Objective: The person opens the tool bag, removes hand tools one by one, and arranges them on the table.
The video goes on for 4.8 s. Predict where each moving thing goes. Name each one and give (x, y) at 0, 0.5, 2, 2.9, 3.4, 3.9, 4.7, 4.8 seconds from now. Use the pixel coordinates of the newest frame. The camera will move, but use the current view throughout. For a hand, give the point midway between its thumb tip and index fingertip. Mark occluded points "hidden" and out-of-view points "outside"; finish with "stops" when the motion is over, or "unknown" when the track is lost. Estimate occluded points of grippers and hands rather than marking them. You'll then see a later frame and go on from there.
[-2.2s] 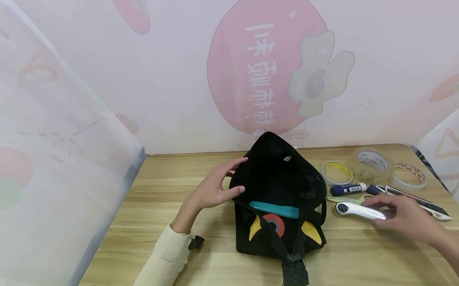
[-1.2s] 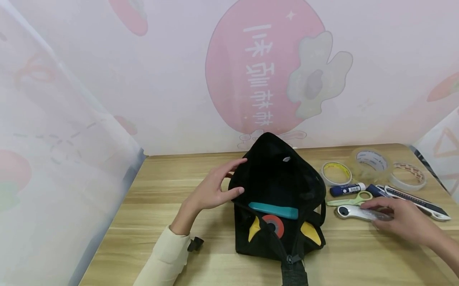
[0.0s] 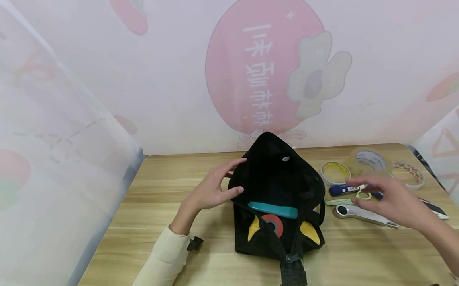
teal utility knife: (273, 210) (273, 210) (273, 210) (273, 210) (270, 208) (271, 206) (272, 196) (271, 194)
right hand: (340, 191) (321, 178) (259, 174) (255, 195) (256, 202) (255, 203) (254, 195) (254, 194)

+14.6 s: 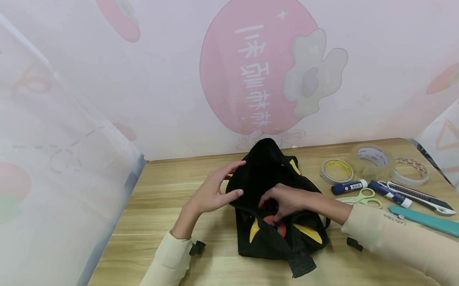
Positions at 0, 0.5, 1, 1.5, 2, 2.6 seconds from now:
orange-red tape roll: (274, 226) (275, 217) (274, 213) (274, 209) (283, 199) (313, 187)
right hand: (256, 214) (259, 208) (258, 204) (257, 198) (266, 185) (296, 179)

